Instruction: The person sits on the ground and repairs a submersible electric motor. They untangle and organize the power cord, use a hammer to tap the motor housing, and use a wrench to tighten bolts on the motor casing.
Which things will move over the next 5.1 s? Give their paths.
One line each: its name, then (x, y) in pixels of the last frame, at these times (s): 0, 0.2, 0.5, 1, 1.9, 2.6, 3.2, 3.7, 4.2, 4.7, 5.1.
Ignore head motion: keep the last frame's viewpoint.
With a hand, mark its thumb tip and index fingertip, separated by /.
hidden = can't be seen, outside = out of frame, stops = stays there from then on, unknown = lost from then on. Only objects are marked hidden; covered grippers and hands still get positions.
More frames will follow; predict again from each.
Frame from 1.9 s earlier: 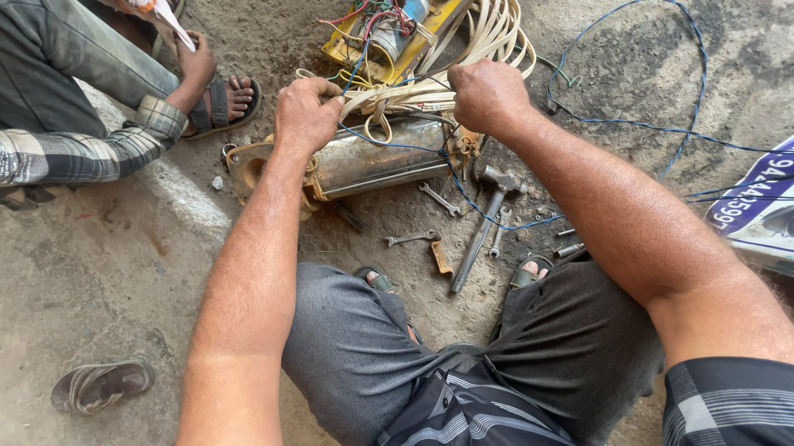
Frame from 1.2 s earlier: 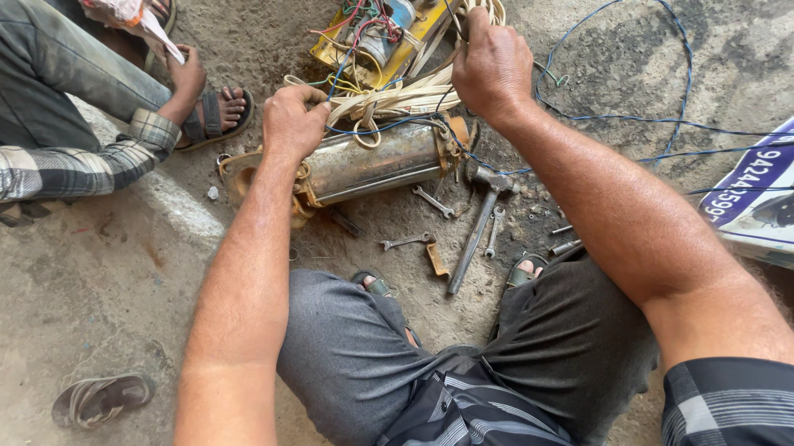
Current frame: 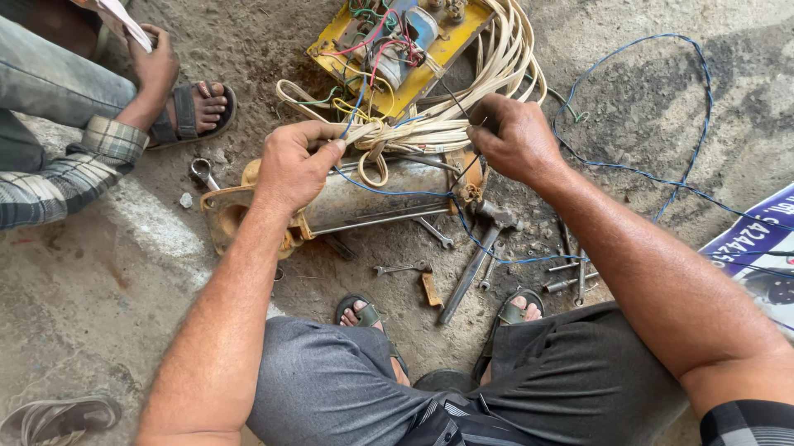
blue test wire: (391, 192) (389, 186) (380, 182) (393, 177) (410, 185) (406, 182) (406, 186) (404, 186) (408, 167) (416, 155) (415, 144)
black test wire: (466, 116) (464, 114) (452, 121) (470, 113) (472, 118) (471, 114) (465, 120) (461, 118) (487, 88) (533, 66) (565, 130)
left hand: (340, 145)/(345, 132) (335, 135)/(337, 125) (326, 125)/(327, 115) (334, 130)/(332, 117) (358, 136)/(357, 122) (351, 139)/(350, 127) (347, 145)/(348, 134) (345, 144)/(345, 135) (342, 137)/(341, 125) (341, 120)/(336, 107) (321, 107)/(318, 102)
right hand: (476, 128)/(476, 127) (472, 130)/(474, 121) (464, 135)/(468, 130) (483, 127)/(481, 116) (493, 128)/(488, 120) (487, 125)/(483, 114) (488, 131)/(482, 124) (486, 130)/(479, 124) (507, 100)/(503, 91) (535, 84)/(548, 72) (615, 93)/(628, 80)

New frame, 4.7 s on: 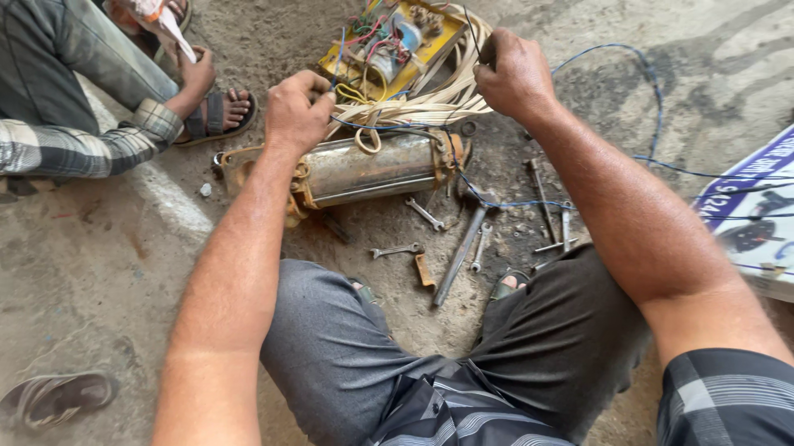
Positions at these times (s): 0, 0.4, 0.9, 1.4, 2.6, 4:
blue test wire: (391, 126) (385, 101) (382, 113) (379, 132) (372, 135) (368, 144)
black test wire: (478, 52) (494, 75) (495, 108) (467, 120) (450, 118) (444, 121)
left hand: (330, 93)/(326, 85) (311, 66)/(310, 65) (305, 68)/(302, 68) (307, 83)/(307, 91) (305, 90)/(304, 91) (309, 101)/(310, 101)
right hand: (481, 66)/(491, 57) (521, 39)/(530, 31) (519, 75)/(536, 71) (488, 93)/(495, 83) (465, 87)/(464, 77) (452, 98)/(453, 97)

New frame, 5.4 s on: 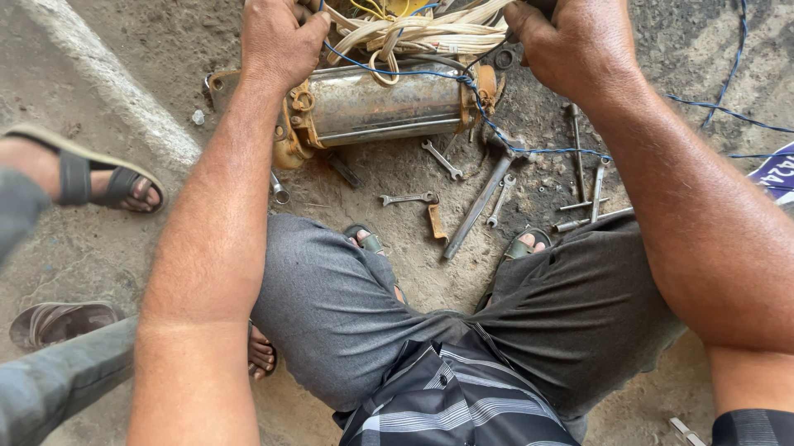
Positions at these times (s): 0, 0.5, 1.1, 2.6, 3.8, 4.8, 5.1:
blue test wire: (397, 72) (399, 71) (398, 69) (416, 72) (426, 87) (474, 79) (468, 20)
black test wire: (491, 52) (492, 51) (500, 42) outside outside (524, 14) outside
left hand: (321, 15)/(320, 18) (322, 14)/(320, 16) (322, 11)/(322, 9) (347, 22)/(339, 14) (363, 35)/(364, 23) outside outside
right hand: (510, 9)/(519, 13) (509, 6)/(519, 15) (515, 6)/outside (537, 10)/outside (540, 22)/(554, 5) (514, 69)/(517, 56) (479, 115)/(456, 95)

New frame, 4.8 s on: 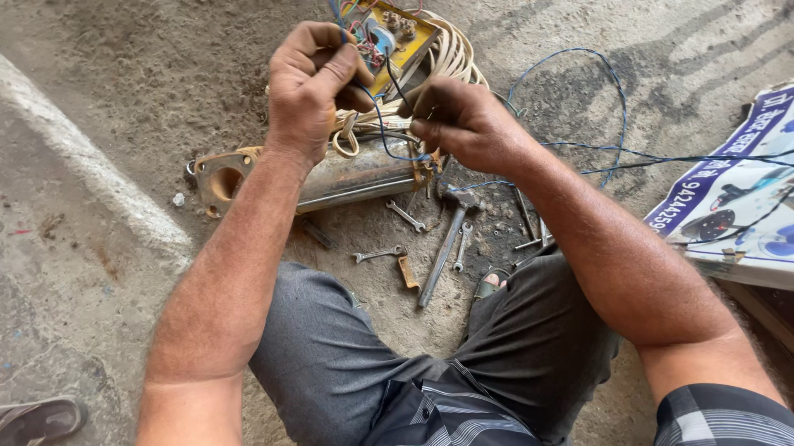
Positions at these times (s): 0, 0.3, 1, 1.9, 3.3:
yellow capacitor board: (387, 42) (387, 42) (387, 42) (387, 42) (361, 44)
coiled cream power cord: (444, 64) (444, 64) (444, 64) (400, 110) (432, 78)
blue test wire: (382, 134) (369, 96) (524, 193) (615, 122) (606, 90)
black test wire: (399, 89) (621, 177) (646, 154) (680, 136) (639, 141)
left hand: (348, 46)/(349, 47) (329, 34)/(327, 31) (354, 101)/(350, 100) (329, 128)/(319, 118) (362, 107)/(358, 90)
right hand: (416, 127)/(417, 118) (395, 160)/(377, 148) (455, 85)/(457, 86) (700, 46)/(729, 18) (373, 76)/(372, 69)

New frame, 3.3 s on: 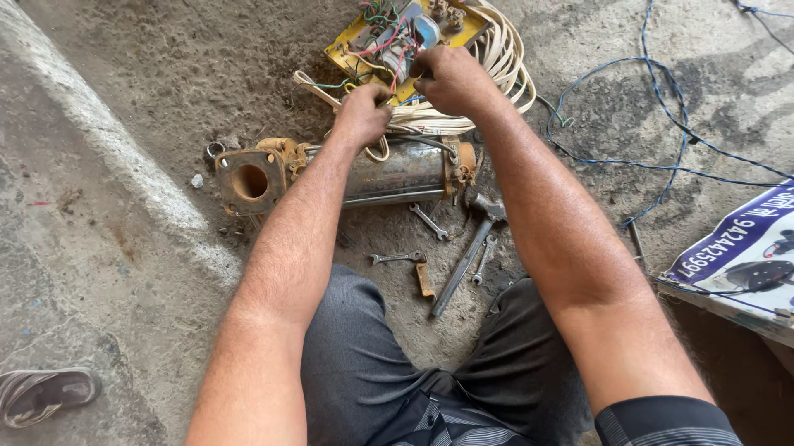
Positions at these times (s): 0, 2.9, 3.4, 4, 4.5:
yellow capacitor board: (403, 45) hidden (379, 82) (389, 49) (403, 42)
left hand: (395, 110)/(392, 90) (274, 183)/(246, 153) (297, 161)/(269, 135) (399, 113)/(393, 88) (387, 93)/(387, 90)
right hand: (412, 81)/(412, 72) (478, 200)/(482, 200) (427, 87)/(429, 75) (402, 63)/(391, 52) (389, 52)/(404, 55)

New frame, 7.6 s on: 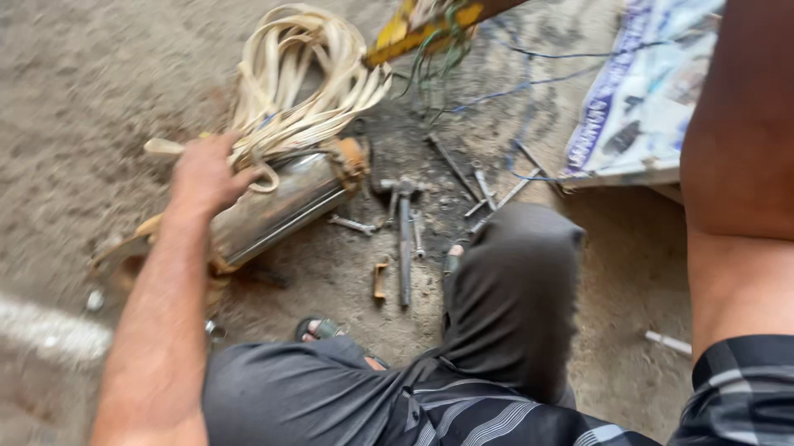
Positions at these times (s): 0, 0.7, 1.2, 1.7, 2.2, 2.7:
yellow capacitor board: (434, 22) (635, 274) (640, 253) (624, 240) hidden hidden
left hand: (261, 173)/(240, 132) (222, 199)/(192, 153) (209, 210)/(186, 172) (186, 234)/(115, 197) (195, 251)/(130, 218) (198, 253)/(145, 223)
right hand: outside/(548, 9) (726, 267)/(698, 271) (684, 264)/(685, 256) (615, 244)/(627, 233) (438, 149)/(436, 134) (326, 124)/(341, 122)

